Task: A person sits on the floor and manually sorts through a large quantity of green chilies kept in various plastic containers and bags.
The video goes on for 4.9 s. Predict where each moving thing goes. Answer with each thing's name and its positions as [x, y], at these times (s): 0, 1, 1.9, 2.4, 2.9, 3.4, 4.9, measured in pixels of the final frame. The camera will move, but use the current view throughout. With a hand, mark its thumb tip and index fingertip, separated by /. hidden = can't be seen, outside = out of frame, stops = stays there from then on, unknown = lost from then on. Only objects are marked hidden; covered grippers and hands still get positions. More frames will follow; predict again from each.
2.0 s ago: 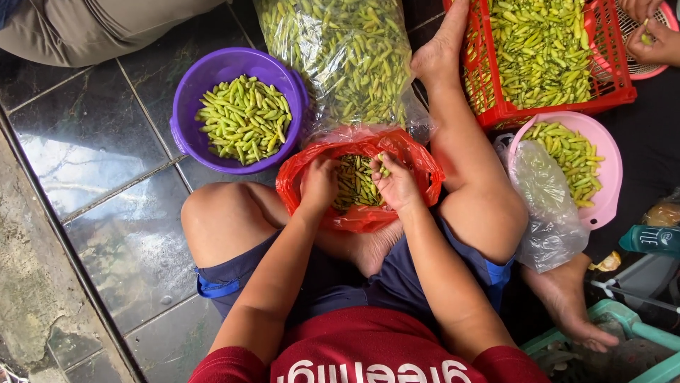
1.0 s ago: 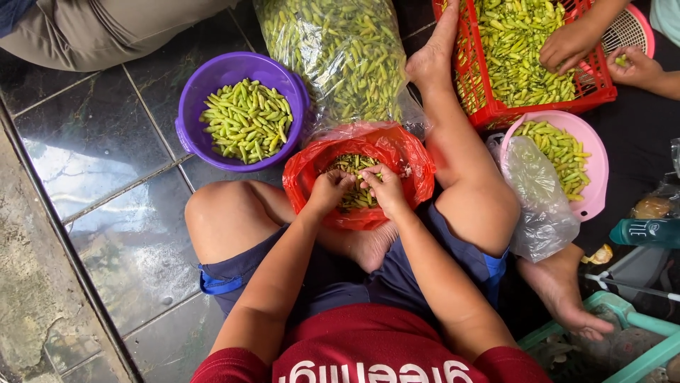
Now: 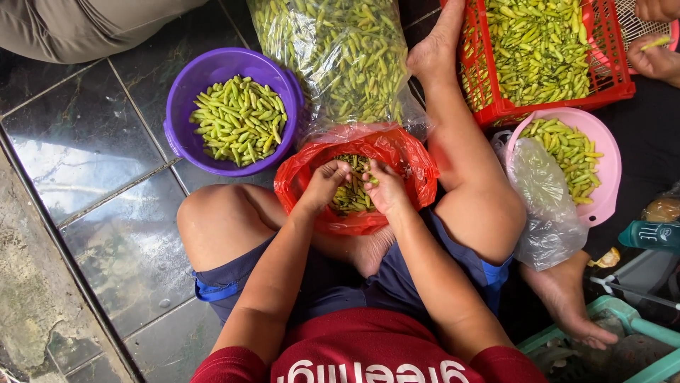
handful of green chilies: [371, 179] [370, 184] [385, 172] [383, 174] [373, 177] stops
left hand: [349, 164]/[351, 168] [348, 169]/[343, 163] [348, 169]/[347, 168] [355, 174]/[350, 170] [360, 169]/[357, 180] [362, 176]/[355, 185] [358, 168]/[357, 158]
right hand: [373, 159]/[374, 162] [361, 168]/[363, 163] [382, 155]/[380, 155] [384, 156]/[382, 156] [370, 157]/[369, 162] [368, 160]/[366, 169] [367, 163]/[366, 159]

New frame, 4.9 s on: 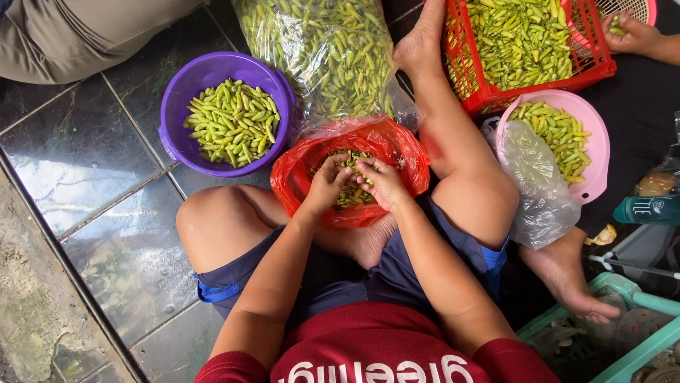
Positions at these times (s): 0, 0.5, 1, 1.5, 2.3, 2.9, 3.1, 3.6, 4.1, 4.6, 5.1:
handful of green chilies: [365, 181] [365, 176] [380, 166] [379, 174] [369, 184] [382, 171] [381, 173] [374, 177] [372, 179] [366, 185] [365, 183]
left hand: [350, 169]/[349, 159] [350, 171]/[351, 171] [344, 172]/[342, 169] [355, 185]/[349, 182] [344, 163]/[345, 171] [362, 196]/[353, 192] [351, 181]/[345, 176] [343, 179]/[343, 175] [343, 181]/[342, 175] [337, 165]/[337, 163] [346, 165]/[346, 168]
right hand: [359, 164]/[358, 161] [362, 161]/[361, 160] [386, 146]/[379, 148] [376, 154]/[374, 151] [355, 173]/[354, 167] [385, 151]/[377, 150] [383, 151]/[376, 156] [378, 151]/[370, 165] [372, 153]/[370, 166] [357, 165]/[362, 170] [359, 163]/[358, 165]

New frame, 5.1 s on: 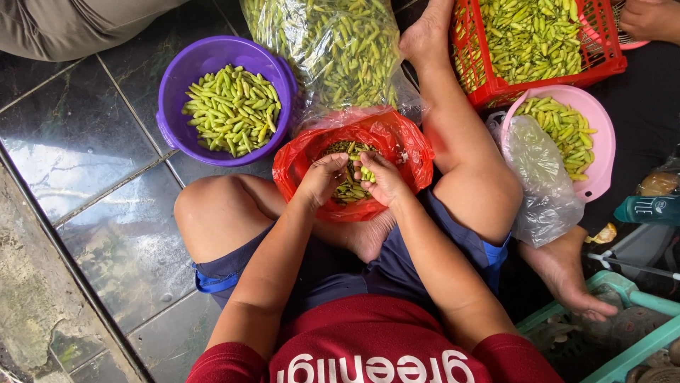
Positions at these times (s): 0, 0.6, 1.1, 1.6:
left hand: [348, 154]/[348, 157] [338, 174]/[347, 166] [352, 167]/[345, 162] [351, 163]/[353, 167]
right hand: [361, 152]/[360, 154] [379, 144]/[374, 146] [365, 150]/[368, 151] [362, 152]/[362, 149]

